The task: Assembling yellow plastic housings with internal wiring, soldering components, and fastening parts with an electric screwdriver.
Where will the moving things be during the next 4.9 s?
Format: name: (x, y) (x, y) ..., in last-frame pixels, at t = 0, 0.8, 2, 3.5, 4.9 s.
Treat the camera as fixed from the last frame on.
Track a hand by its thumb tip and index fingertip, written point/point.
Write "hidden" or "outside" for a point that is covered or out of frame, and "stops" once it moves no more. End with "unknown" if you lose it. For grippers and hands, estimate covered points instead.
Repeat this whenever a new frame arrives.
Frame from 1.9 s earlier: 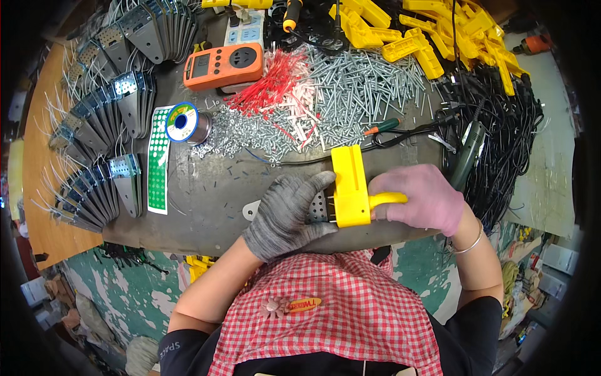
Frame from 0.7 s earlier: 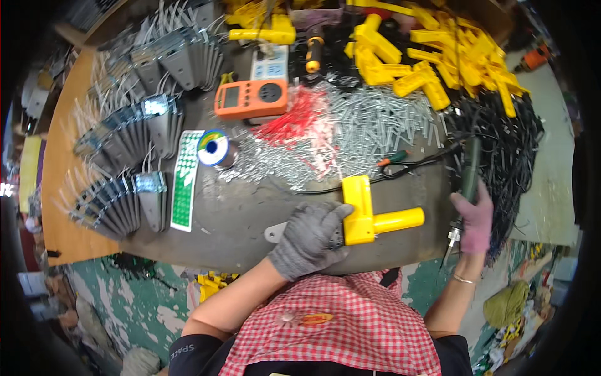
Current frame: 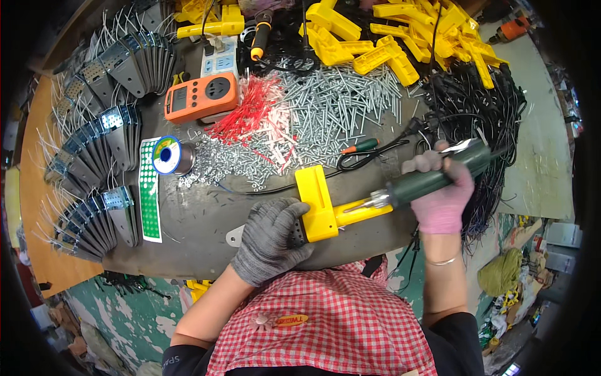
yellow plastic housing: (322, 209) (322, 208) (312, 207) (310, 208) (307, 214)
perforated metal heating plate: (238, 236) (237, 237) (283, 237) (230, 241) (240, 225)
dark green electric screwdriver: (434, 178) (420, 184) (408, 182) (407, 182) (407, 223)
left hand: (308, 245)/(307, 207) (308, 246)/(305, 210) (276, 228)/(278, 216) (292, 238)/(292, 228) (278, 249)/(279, 241)
right hand: (452, 162)/(445, 146) (439, 173)/(432, 159) (437, 169)/(425, 147) (438, 169)/(427, 152) (440, 215)/(429, 196)

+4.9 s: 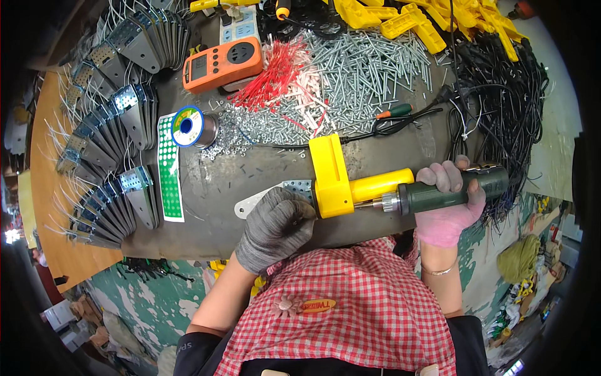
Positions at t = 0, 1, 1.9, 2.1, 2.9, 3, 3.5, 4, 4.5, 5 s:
yellow plastic housing: (340, 182) (340, 182) (330, 181) (326, 183) (334, 195) (337, 194) (334, 197) (332, 201) (327, 211) (327, 211)
perforated metal heating plate: (268, 197) (265, 198) (267, 193) (287, 200) (233, 210) stops
dark green electric screwdriver: (445, 192) (444, 194) (468, 168) (489, 107) (480, 119) (478, 120) (470, 130) stops
black power cord: (402, 123) (402, 123) (402, 123) (402, 123) (391, 91) (387, 80) (420, 93) (418, 101) (427, 101) (437, 95)
left hand: (310, 222)/(312, 213) (309, 219)/(309, 211) (306, 218)/(299, 213) (288, 219)/(274, 185) (306, 220)/(294, 200) (309, 220)/(297, 199) (306, 222)/(289, 206) (306, 223)/(295, 206) (357, 196)/(374, 176) (331, 134)/(328, 128)
right hand: (479, 183)/(467, 163) (479, 184)/(467, 167) (483, 150)/(468, 136) (480, 127)/(493, 107) (422, 80)/(419, 78) (417, 69)/(414, 65) (447, 84)/(436, 77) (319, 153)/(317, 146) (376, 178)/(373, 187) (370, 140)/(368, 152)

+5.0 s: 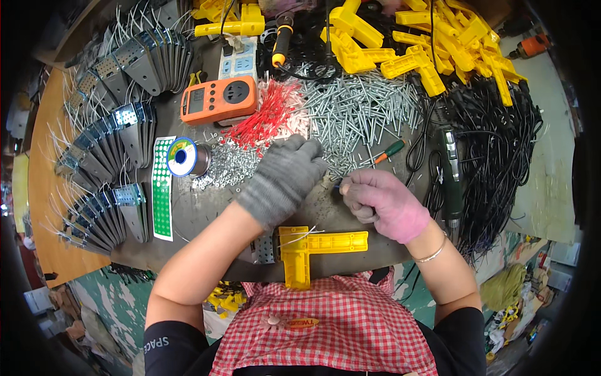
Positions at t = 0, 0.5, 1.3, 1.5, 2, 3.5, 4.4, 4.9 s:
black power cord: (419, 150) (410, 154) (403, 155) (404, 155) (404, 157) (404, 155) (399, 156) (399, 155)
left hand: (315, 176)/(313, 170) (312, 178)/(319, 171) (294, 211)/(293, 196) (296, 214)/(295, 201) (302, 221)/(301, 207) (304, 186)/(297, 180) (301, 208)/(299, 192) (302, 213)/(298, 196)
right hand: (349, 189)/(346, 199) (348, 192)/(345, 199) (314, 203)/(315, 208) (317, 208)/(318, 209) (323, 217)/(323, 213) (326, 186)/(320, 191) (319, 200)/(318, 202) (318, 206)/(318, 207)

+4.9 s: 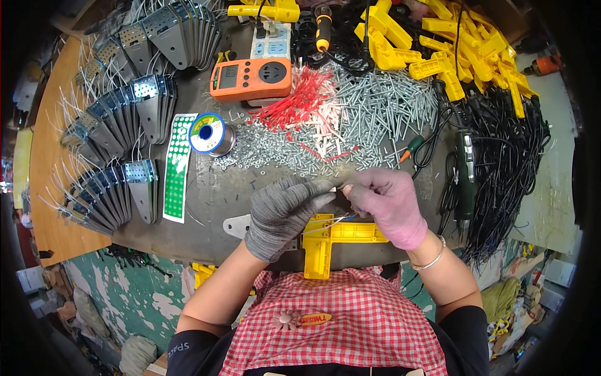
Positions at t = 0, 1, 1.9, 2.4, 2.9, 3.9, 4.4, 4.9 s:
yellow plastic housing: (325, 237) (325, 237) (325, 237) (323, 222) (313, 229) (308, 229) (311, 239) (311, 239)
perforated metal heating plate: (239, 226) (239, 226) (239, 226) (235, 222) (261, 231) (231, 230) (236, 225) (236, 225)
black power cord: (425, 150) (425, 155) (431, 163) (431, 164) (430, 161) (425, 164) stops
left hand: (328, 201)/(326, 184) (333, 210)/(340, 186) (273, 217)/(261, 211) (308, 238)/(313, 228) (289, 145)/(288, 137) (298, 223)/(293, 216) (321, 224)/(311, 207) (315, 209)/(313, 203)
right hand: (347, 193)/(345, 195) (351, 203)/(350, 203) (366, 216)/(366, 214) (355, 183)/(355, 177) (351, 189)/(348, 181) (332, 214)/(334, 208) (325, 203)/(326, 200) (332, 203)/(332, 197)

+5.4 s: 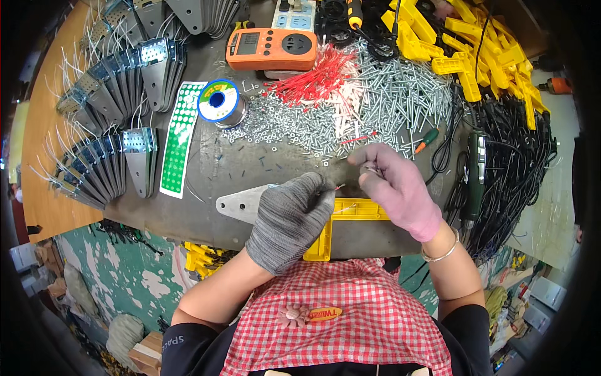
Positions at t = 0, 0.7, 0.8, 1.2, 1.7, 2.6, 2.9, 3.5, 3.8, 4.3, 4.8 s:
left hand: (330, 199)/(329, 190) (329, 191)/(326, 186) (333, 190)/(329, 185) (335, 196)/(330, 192) (334, 191)/(329, 191) (332, 197)/(329, 188) (308, 229)/(317, 206) (321, 232)/(334, 218) (335, 231)/(341, 219) (338, 228)/(334, 215) (331, 227)/(339, 217)
right hand: (359, 185)/(351, 176) (349, 188)/(350, 184) (349, 187)/(350, 184) (349, 196)/(350, 184) (348, 197)/(348, 186) (349, 193)/(354, 189) (350, 179)/(352, 174) (367, 223)/(371, 211) (352, 228)/(356, 207) (360, 223)/(360, 220) (362, 228)/(360, 225)

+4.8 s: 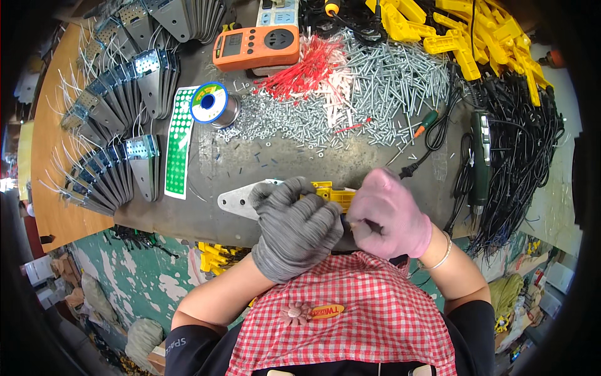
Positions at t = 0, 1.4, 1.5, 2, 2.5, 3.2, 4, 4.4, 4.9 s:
yellow plastic housing: (331, 196) (327, 213) (326, 209) stops
perforated metal heating plate: (240, 200) (277, 213) (260, 197) stops
black and yellow soldering iron: (332, 7) outside outside (407, 49) (378, 115) (377, 121) (371, 172) (369, 172) (363, 176)
strand of solder wire: (193, 191) hidden hidden (215, 164) (319, 198) (323, 201) (323, 230) (260, 198) (254, 173)
left hand: (329, 219)/(335, 208) (283, 222)/(290, 188) (261, 221)/(264, 197) (244, 220)/(247, 212) (320, 216)/(321, 206) (324, 228)/(329, 221) (327, 241)/(333, 234) (265, 216)/(273, 206) (323, 241)/(330, 235)
right hand: (361, 219)/(358, 215) (317, 9)/outside (324, 5)/outside (414, 55)/(416, 41) (371, 90)/(367, 101) (369, 95)/(366, 105) (369, 130)/(368, 141) (368, 126)/(367, 139) (366, 132)/(367, 142)

